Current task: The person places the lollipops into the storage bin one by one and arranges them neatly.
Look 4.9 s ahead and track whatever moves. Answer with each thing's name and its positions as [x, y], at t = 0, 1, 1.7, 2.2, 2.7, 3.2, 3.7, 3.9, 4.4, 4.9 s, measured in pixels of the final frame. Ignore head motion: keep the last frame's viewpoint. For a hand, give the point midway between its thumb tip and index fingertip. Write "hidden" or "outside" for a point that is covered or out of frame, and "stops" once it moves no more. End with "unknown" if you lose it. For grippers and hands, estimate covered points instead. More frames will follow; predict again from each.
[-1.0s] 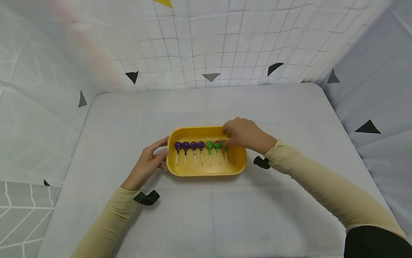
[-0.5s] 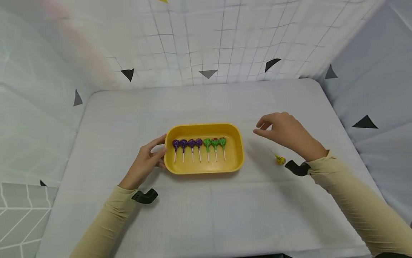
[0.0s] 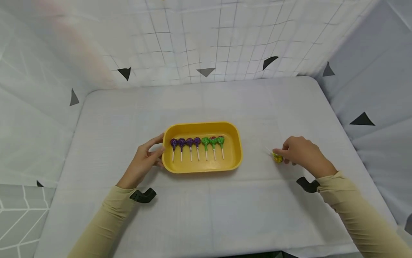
yellow lollipop: [277, 157] [271, 159] [273, 156] [267, 152] [255, 143] [242, 138] [232, 140] [230, 142] stops
right hand: [283, 157] [273, 149] [276, 154] [270, 148] [259, 141] [244, 137] [234, 138] [233, 139] stops

